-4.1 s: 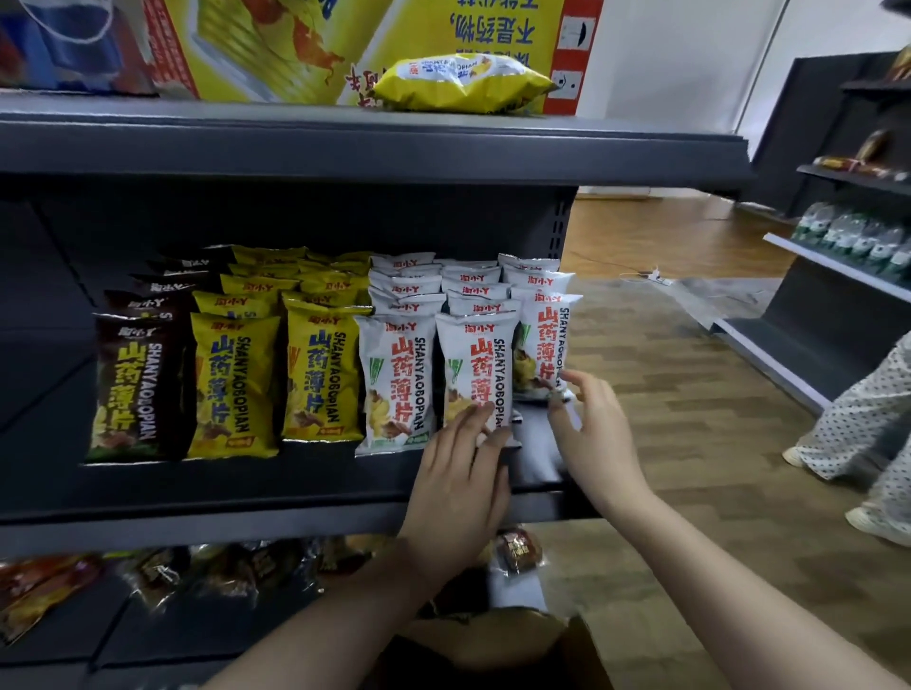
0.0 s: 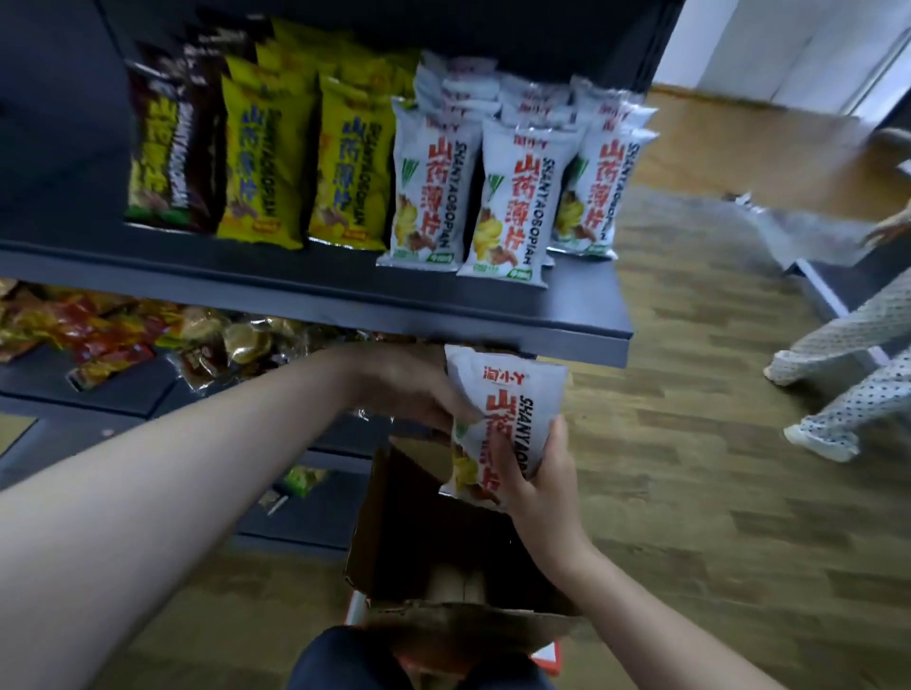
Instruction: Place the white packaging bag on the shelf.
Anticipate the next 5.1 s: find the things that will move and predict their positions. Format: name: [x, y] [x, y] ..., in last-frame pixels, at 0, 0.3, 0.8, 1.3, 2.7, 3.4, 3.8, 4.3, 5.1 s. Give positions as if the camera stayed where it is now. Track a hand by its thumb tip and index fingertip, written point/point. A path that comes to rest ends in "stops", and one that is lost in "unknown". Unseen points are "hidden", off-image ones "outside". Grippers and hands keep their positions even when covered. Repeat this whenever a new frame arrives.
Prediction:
white yam chips bag: [503, 427] [566, 325] [603, 194] [636, 212] [607, 193] [601, 202] stops
left hand: [489, 434]/[511, 410] [550, 304]/[570, 279] [598, 137]/[607, 123] [609, 223]/[614, 222] [584, 204]/[604, 163] [515, 262]/[511, 158] [510, 251]/[522, 150] [453, 248]/[446, 163] [442, 201]/[420, 119]
right hand: [493, 429]/[513, 421] [556, 326]/[577, 320] [562, 255]/[627, 201] [624, 252]/[644, 238] [577, 217]/[630, 207] [549, 245]/[643, 211] [552, 247]/[635, 213] [502, 247]/[530, 178] [482, 257]/[524, 185]

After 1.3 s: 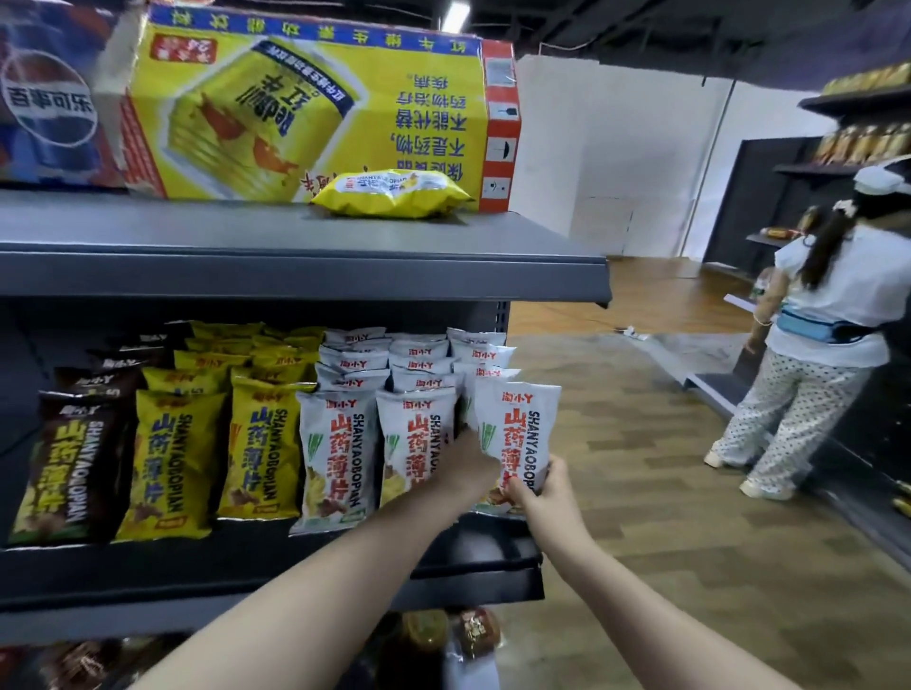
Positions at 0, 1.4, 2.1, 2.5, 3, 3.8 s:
white yam chips bag: [512, 445] [487, 429] [486, 434] stops
left hand: [492, 463]/[498, 456] [468, 449]/[477, 411] [422, 505]/[400, 424] [416, 495]/[407, 418] [362, 505]/[345, 436] [343, 475]/[317, 413]
right hand: [512, 481]/[526, 465] [468, 452]/[512, 429] [451, 480]/[521, 434] [453, 481]/[516, 436] [406, 498]/[420, 433] [391, 505]/[417, 437]

